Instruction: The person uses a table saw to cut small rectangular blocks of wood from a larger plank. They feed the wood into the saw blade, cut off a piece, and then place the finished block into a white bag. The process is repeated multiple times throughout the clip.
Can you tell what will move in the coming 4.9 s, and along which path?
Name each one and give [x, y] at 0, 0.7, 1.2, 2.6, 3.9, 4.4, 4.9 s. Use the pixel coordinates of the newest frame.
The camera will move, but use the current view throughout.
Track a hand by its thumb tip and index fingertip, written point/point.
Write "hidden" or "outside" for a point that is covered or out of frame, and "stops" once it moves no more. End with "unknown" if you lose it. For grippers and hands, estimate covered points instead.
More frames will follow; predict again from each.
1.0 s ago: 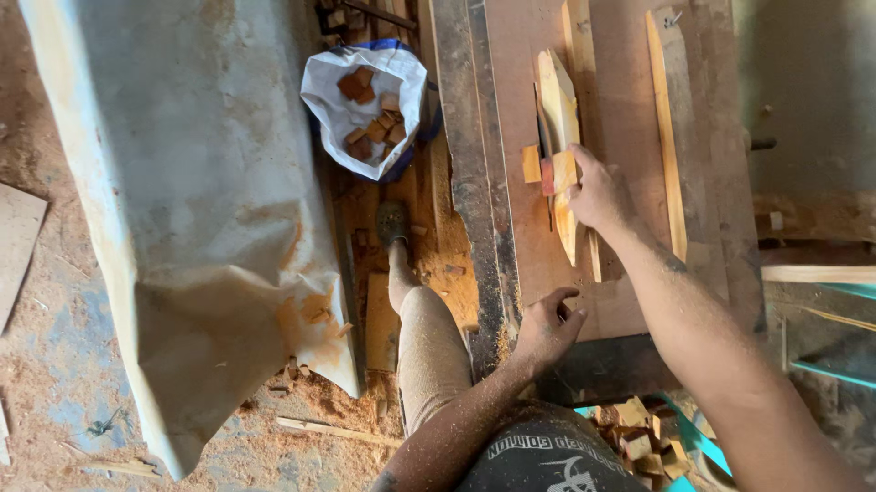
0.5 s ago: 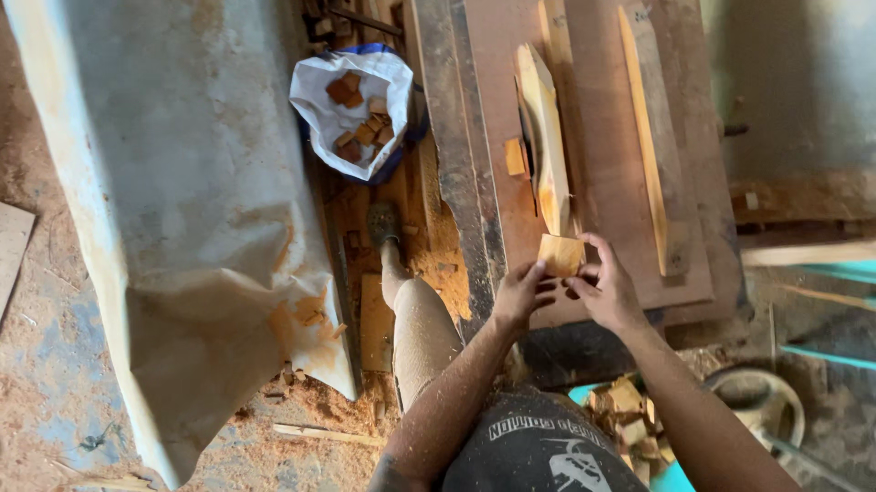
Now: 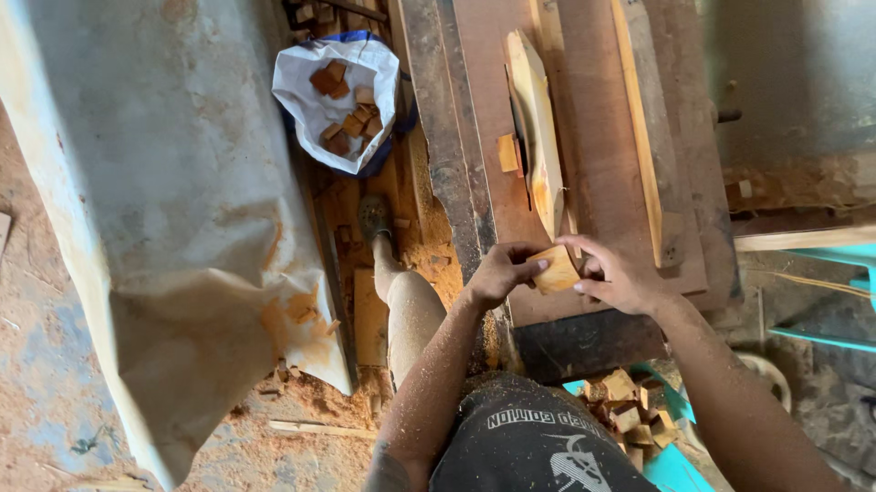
light square wood block: [553, 269] [544, 201] [535, 141] [546, 217] [551, 302] [516, 283] [465, 171]
left hand: [544, 259]/[548, 250] [568, 250]/[533, 208] [601, 302]/[593, 276] [566, 273]/[538, 230] [544, 340]/[537, 329] [541, 330]/[540, 311] [493, 204]/[485, 188]
right hand: [578, 286]/[561, 237] [549, 205]/[550, 165] [541, 148]/[538, 112] [555, 232]/[557, 188] [586, 342]/[594, 300] [582, 349]/[598, 299] [590, 352]/[592, 326]

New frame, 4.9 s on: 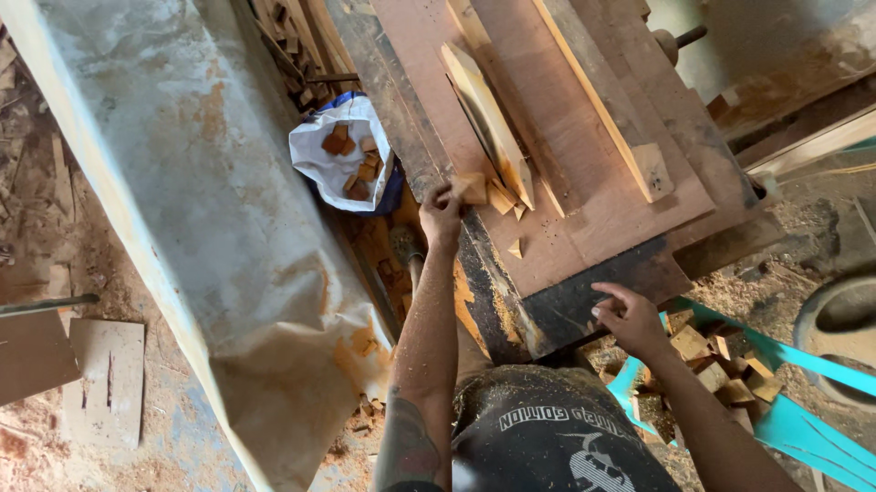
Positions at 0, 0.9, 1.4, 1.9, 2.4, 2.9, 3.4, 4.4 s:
light square wood block: [469, 189] [344, 173] stops
dark square wood block: hidden hidden [657, 407] [693, 395] [628, 311] [502, 250] [480, 194] [474, 158]
left hand: [463, 199]/[455, 189] [389, 242]/[388, 240] [527, 316]/[517, 281] [494, 315]/[480, 289] [608, 318]/[614, 313] [491, 251]/[510, 243] [516, 242]/[482, 215] [527, 262]/[526, 251]
right hand: [596, 312]/[595, 286] [538, 348]/[533, 318] [650, 410]/[656, 418] [711, 393]/[682, 388] [612, 345]/[639, 282] [519, 265]/[506, 217] [491, 205]/[477, 164] [479, 162]/[474, 135]

